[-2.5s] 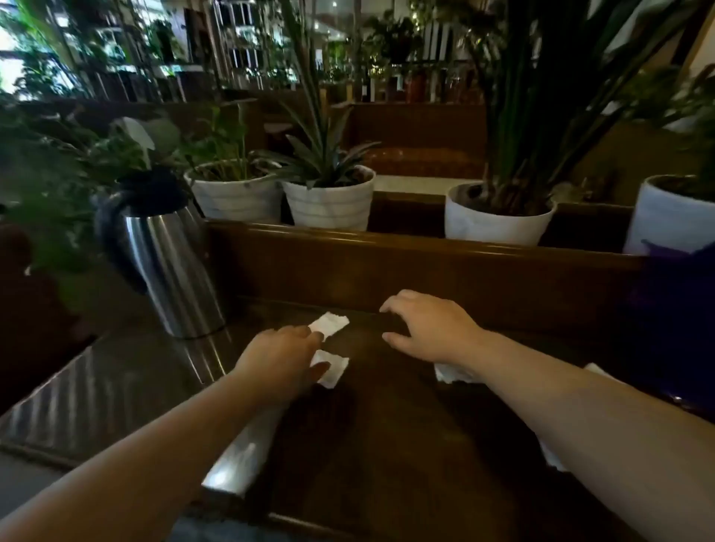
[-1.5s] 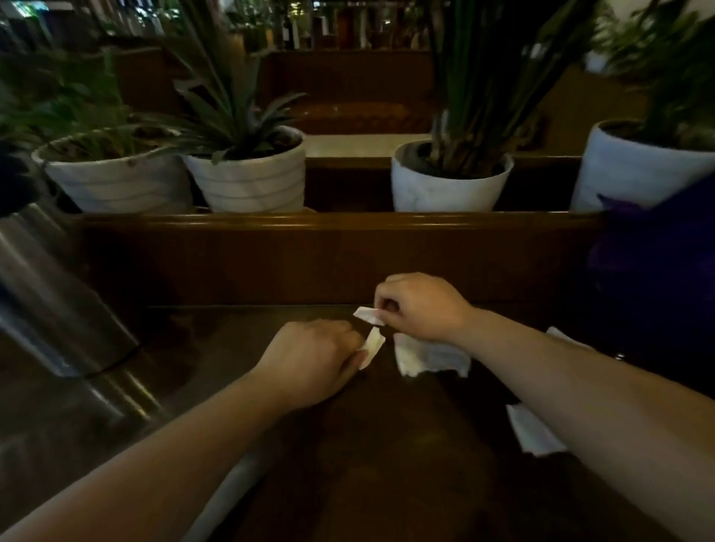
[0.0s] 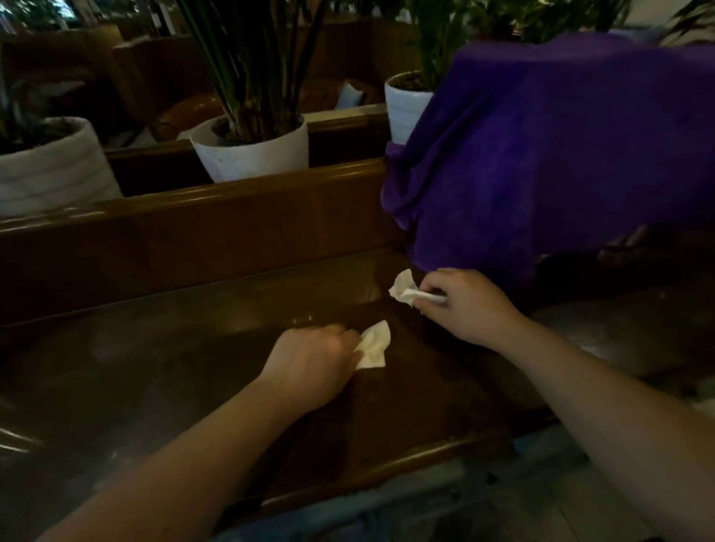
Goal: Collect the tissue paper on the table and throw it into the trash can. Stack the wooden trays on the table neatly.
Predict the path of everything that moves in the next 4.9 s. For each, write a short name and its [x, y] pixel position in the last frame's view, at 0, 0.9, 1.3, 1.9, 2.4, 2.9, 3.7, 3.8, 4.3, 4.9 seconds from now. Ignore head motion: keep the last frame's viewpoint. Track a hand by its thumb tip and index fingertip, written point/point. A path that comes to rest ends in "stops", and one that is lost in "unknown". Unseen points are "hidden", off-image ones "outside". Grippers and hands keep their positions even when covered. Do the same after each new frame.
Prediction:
white tissue paper: [373, 344] outside outside outside hidden hidden hidden hidden hidden hidden
white tissue paper: [407, 288] outside outside outside hidden hidden hidden hidden hidden hidden
left hand: [368, 349]/[366, 337] outside outside outside outside outside unknown
right hand: [410, 300]/[414, 301] outside outside outside outside outside unknown

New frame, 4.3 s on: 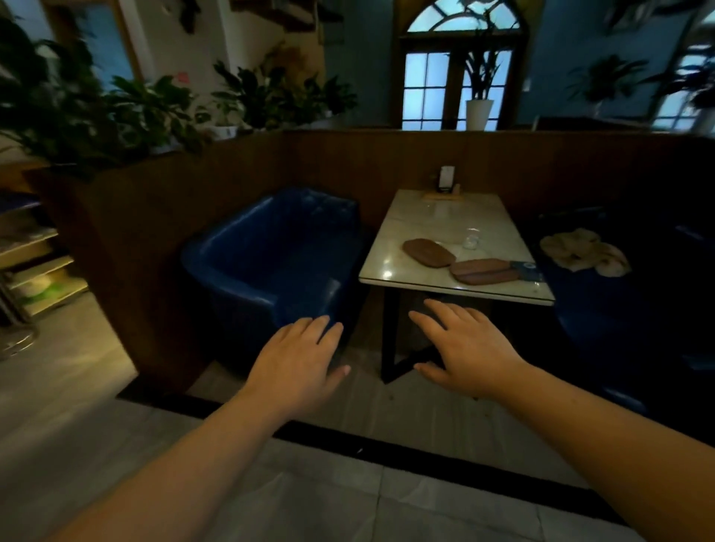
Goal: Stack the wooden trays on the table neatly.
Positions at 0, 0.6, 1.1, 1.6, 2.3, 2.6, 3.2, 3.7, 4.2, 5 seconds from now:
wooden tray with dark stripe: [485, 270] [485, 270] [485, 270] [485, 270] [485, 270] [485, 270] [483, 274] [476, 264] [449, 252] [427, 251]
left hand: [353, 364]/[343, 315] [370, 268]/[371, 245] [444, 248]/[442, 237] [457, 244]/[453, 239] [453, 254]/[447, 257] [451, 260]/[446, 263] [459, 274]/[455, 277] [449, 253]/[445, 257] [423, 235]/[420, 240] [412, 236]/[410, 240]
right hand: [413, 361]/[411, 304] [433, 283]/[449, 253] [479, 257]/[493, 243] [500, 253]/[511, 244] [507, 259]/[514, 261] [513, 266]/[521, 269] [505, 261]/[506, 264] [504, 261]/[507, 266] [479, 254]/[481, 258] [451, 256]/[452, 259]

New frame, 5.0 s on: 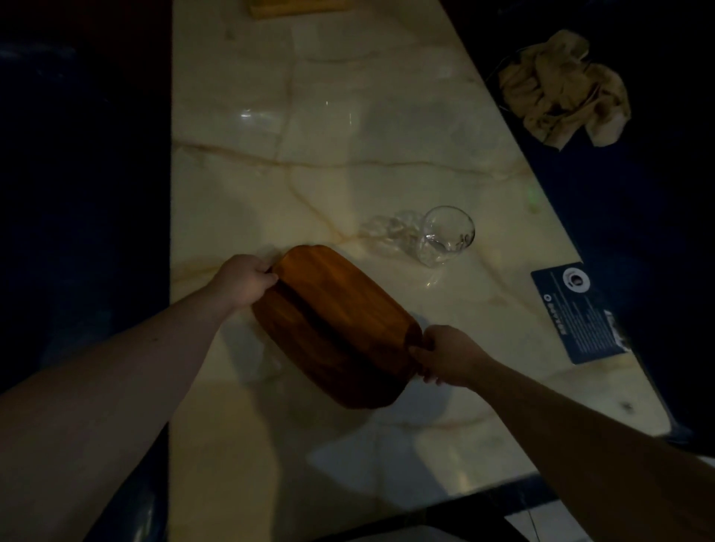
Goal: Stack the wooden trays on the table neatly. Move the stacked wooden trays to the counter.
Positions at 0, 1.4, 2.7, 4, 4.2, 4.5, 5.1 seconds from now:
wooden tray with dark stripe: [336, 325] [348, 334] hidden hidden hidden hidden hidden
plain brown wooden tray: hidden [342, 349] outside hidden hidden hidden hidden
left hand: [277, 276]/[273, 281] [281, 294]/[274, 304] unknown
right hand: [412, 348]/[421, 365] [423, 349]/[427, 358] outside unknown

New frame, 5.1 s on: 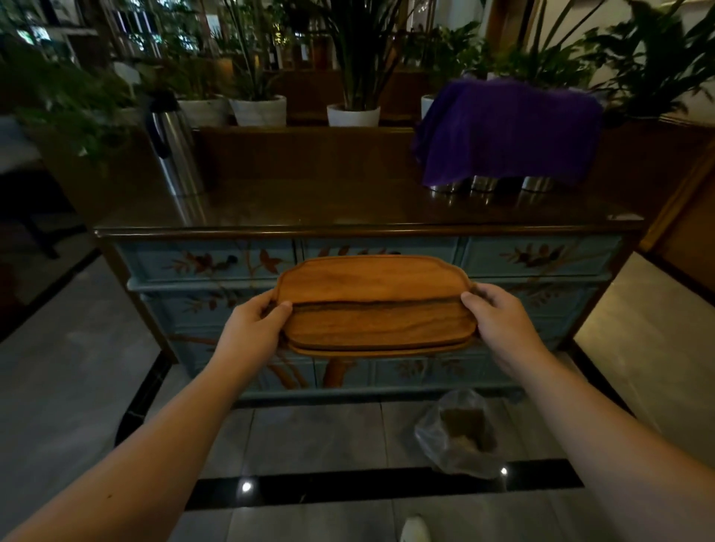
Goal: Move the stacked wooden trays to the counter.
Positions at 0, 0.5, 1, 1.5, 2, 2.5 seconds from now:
wooden tray with dark stripe: [375, 304] [344, 228] [324, 189] [329, 186] [336, 185] [336, 187]
plain brown wooden tray: [375, 353] [344, 260] [323, 214] [328, 208] [336, 204] [336, 207]
left hand: [288, 298]/[295, 289] [286, 221]/[291, 222] [280, 182]/[284, 184] [291, 182]/[290, 184] [302, 179]/[300, 183] [302, 184]/[297, 187]
right hand: [463, 290]/[454, 287] [402, 220]/[399, 220] [370, 186]/[371, 190] [366, 179]/[374, 180] stops

